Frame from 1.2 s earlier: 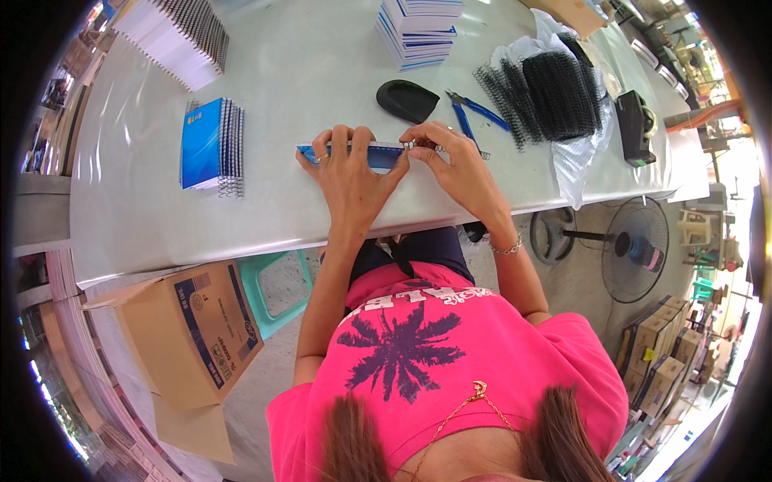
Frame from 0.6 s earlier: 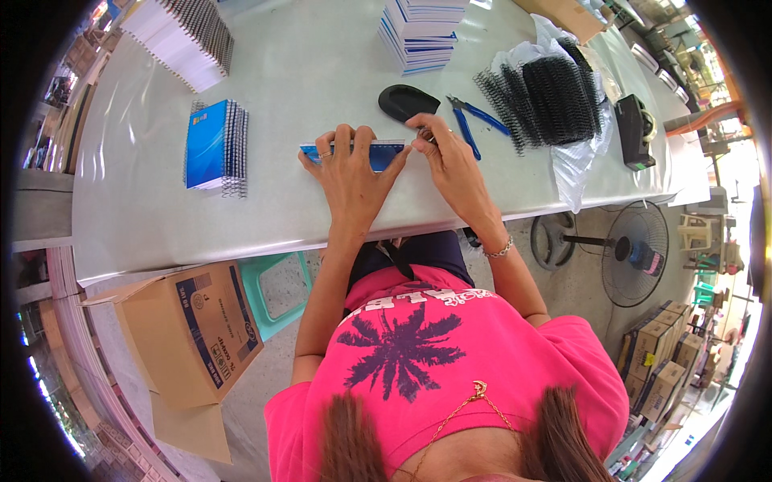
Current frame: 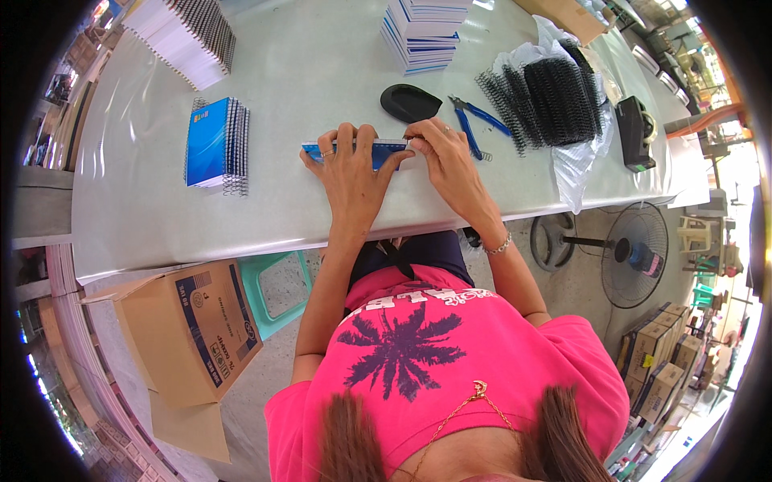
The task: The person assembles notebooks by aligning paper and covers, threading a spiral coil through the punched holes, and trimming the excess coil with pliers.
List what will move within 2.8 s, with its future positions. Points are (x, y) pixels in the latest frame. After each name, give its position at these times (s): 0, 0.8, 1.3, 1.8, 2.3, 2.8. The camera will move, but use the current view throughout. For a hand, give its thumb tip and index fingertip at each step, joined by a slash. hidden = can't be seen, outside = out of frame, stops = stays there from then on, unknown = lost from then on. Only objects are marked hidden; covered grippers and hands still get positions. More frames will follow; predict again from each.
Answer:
blue-covered notebook: (358, 152) (356, 153) (358, 151) (335, 165) (346, 166) (349, 169)
black spiral coil: (444, 147) (444, 149) (431, 162) (421, 173) (424, 176) (427, 184)
black rounded pad: (410, 102) (410, 102) (410, 102) (390, 124) (415, 146) (424, 130)
left hand: (400, 155)/(370, 140) (396, 150)/(370, 135) (387, 154)/(334, 129) (364, 172)/(315, 146) (373, 174)/(322, 144) (372, 176)/(322, 139)
right hand: (416, 145)/(412, 137) (409, 142)/(410, 138) (405, 140)/(403, 136) (393, 157)/(398, 129) (437, 161)/(403, 147) (415, 159)/(425, 122)

